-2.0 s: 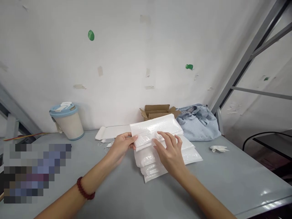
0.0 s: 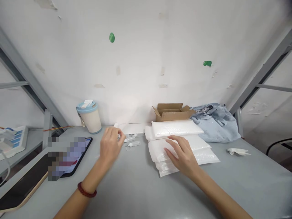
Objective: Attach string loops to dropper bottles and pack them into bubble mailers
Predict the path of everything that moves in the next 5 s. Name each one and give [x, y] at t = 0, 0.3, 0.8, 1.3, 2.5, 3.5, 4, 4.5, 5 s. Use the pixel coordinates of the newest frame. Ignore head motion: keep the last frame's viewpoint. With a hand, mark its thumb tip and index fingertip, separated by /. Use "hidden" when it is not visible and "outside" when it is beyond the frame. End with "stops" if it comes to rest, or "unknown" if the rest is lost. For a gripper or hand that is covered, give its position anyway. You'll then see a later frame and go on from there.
white bubble mailer with open flap: [178, 148] [163, 147] [163, 152] [178, 173] [182, 164] [181, 167] [181, 165] [180, 167] [179, 170]
small dropper bottle with string loop: [135, 144] [135, 144] [135, 144] [135, 144] [131, 138] [129, 139] [131, 136] [145, 152] hidden
left hand: [121, 133]/[123, 136] [151, 161]/[156, 161] [137, 143]/[139, 140] [151, 158]/[153, 154] [128, 138]/[127, 142] [122, 138]/[123, 137] [123, 137]/[123, 140] [139, 150]/[141, 154] [145, 157]/[150, 162]
right hand: [169, 147]/[166, 141] [165, 162]/[158, 160] [168, 157]/[163, 155] [154, 190]/[148, 159] [167, 163]/[160, 147] [167, 165]/[160, 150] [166, 163]/[160, 148] [167, 168]/[158, 152] [167, 170]/[156, 155]

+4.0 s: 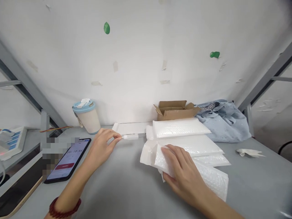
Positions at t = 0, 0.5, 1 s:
small dropper bottle with string loop: [130, 137] [146, 155] hidden
left hand: [122, 138]/[122, 141] [140, 152]/[142, 157] [146, 161]/[152, 166]
right hand: [170, 167]/[163, 150] [171, 173]/[160, 155] [171, 175]/[158, 158]

